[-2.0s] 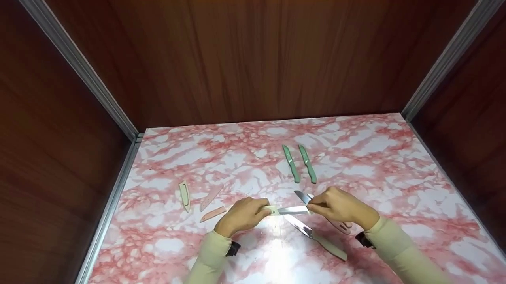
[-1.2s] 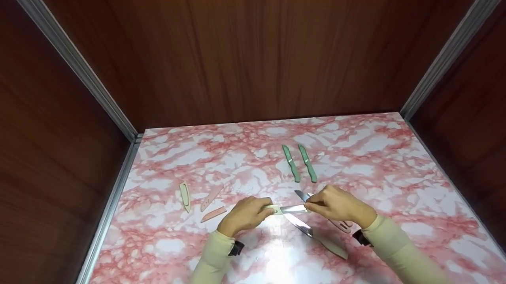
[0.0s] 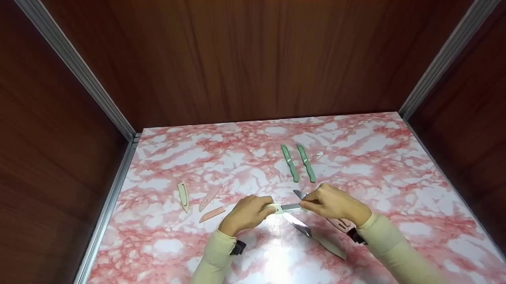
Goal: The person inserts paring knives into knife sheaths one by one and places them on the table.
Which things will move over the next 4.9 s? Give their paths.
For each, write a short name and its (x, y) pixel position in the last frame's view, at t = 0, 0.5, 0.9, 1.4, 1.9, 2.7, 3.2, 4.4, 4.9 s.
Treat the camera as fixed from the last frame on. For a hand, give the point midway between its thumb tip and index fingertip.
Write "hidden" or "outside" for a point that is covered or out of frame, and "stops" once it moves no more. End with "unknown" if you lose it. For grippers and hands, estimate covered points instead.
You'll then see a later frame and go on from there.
cream-handled paring knife: (300, 206) (298, 205) (296, 204) (295, 204) (295, 203) (293, 203) (292, 201) (301, 198) (313, 179)
cream knife sheath: (270, 209) (270, 208) (270, 207) (271, 207) (272, 206) (274, 205) (276, 204) (283, 200) (294, 175)
left hand: (277, 209) (277, 208) (279, 206) (279, 206) (280, 206) (282, 205) (284, 203) (273, 203) (251, 207)
right hand: (308, 206) (306, 206) (305, 204) (305, 204) (305, 203) (303, 203) (301, 202) (308, 197) (318, 178)

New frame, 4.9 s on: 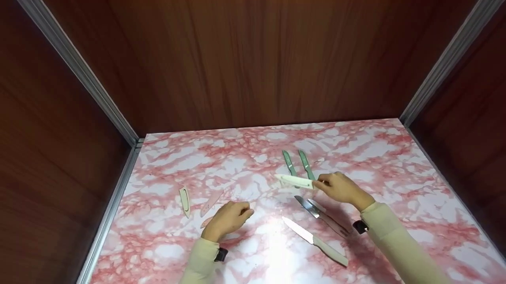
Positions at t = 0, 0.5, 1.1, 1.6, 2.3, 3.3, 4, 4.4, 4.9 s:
cream-handled paring knife: (314, 185) (326, 171) (329, 167) (324, 167) stops
cream knife sheath: (295, 181) (311, 160) (319, 157) stops
pale pink slotted knife sheath: (212, 203) (212, 203) (212, 203) (212, 203) (212, 203) (214, 199) (217, 198) (217, 199) (223, 198)
left hand: (252, 212) (241, 217) (238, 216) (233, 217) (216, 208) (217, 197) (217, 200) (218, 200) (227, 199)
right hand: (319, 184) (330, 171) (332, 168) (329, 170) (328, 169) (332, 203) (333, 221) (330, 222) (330, 224)

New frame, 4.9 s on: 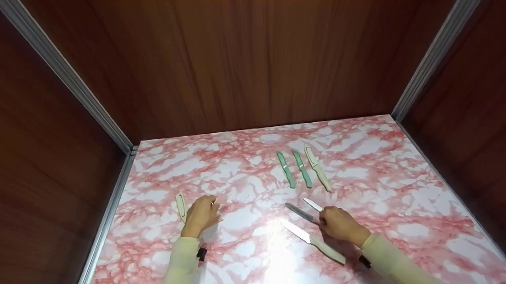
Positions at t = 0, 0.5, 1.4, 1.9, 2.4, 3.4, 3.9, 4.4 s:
pink-handled wide-blade knife: (315, 219) (316, 205) (303, 202) (300, 203) (299, 207) (300, 209) (297, 209) (292, 209)
pale pink slotted knife sheath: (217, 202) (233, 202) (252, 208) (253, 208) (253, 209) (258, 213) (261, 214) (264, 214)
left hand: (222, 202) (237, 203) (255, 208) (254, 208) (254, 208) (262, 212) (264, 212) (268, 213)
right hand: (326, 222) (325, 206) (312, 201) (309, 202) (309, 204) (310, 206) (307, 208) (300, 209)

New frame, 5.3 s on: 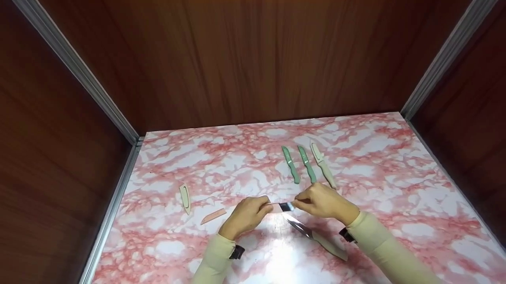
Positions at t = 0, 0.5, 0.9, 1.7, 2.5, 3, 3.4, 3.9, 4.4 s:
pink-handled wide-blade knife: (294, 205) (293, 205) (292, 205) (291, 205) (287, 202) (287, 201) (296, 195) (314, 181) (333, 169)
pale pink slotted knife sheath: (270, 208) (271, 208) (272, 208) (274, 208) (274, 205) (275, 203) (279, 199) (296, 183) (318, 165)
left hand: (274, 207) (275, 207) (276, 207) (277, 206) (278, 204) (279, 203) (267, 203) (247, 201) (236, 202)
right hand: (303, 204) (302, 204) (302, 204) (298, 204) (296, 202) (294, 200) (302, 195) (322, 181) (340, 171)

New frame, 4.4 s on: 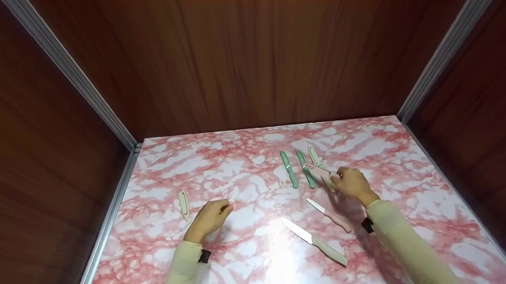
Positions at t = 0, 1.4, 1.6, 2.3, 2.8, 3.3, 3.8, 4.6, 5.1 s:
pale pink slotted knife sheath: (316, 170) (326, 155) stops
cream knife sheath: (183, 204) (183, 204) (183, 204) (183, 204) (183, 202) (182, 200) (185, 200) (205, 193) (219, 196)
left hand: (234, 208) (226, 214) (224, 214) (212, 205) (196, 195) (189, 198) (190, 199) (212, 192) (225, 195)
right hand: (338, 175) (339, 168) (339, 170) (340, 171) (337, 180) (329, 204) (325, 233) (325, 245) (323, 242)

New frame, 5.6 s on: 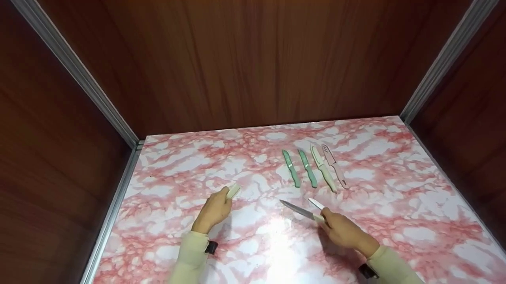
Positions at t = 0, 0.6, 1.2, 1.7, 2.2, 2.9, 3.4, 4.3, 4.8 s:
large cream-handled knife: (316, 218) (310, 202) (309, 201) (308, 202) (309, 202) (308, 202) (307, 200) (307, 204) (307, 205)
cream knife sheath: (229, 195) (248, 197) (257, 200) (257, 201) (257, 201) (257, 202) (258, 203) (258, 204) (260, 207)
left hand: (235, 195) (252, 198) (259, 201) (259, 201) (259, 202) (258, 203) (258, 203) (259, 205) (263, 207)
right hand: (324, 219) (317, 202) (318, 201) (319, 201) (318, 201) (317, 201) (316, 199) (317, 202) (315, 204)

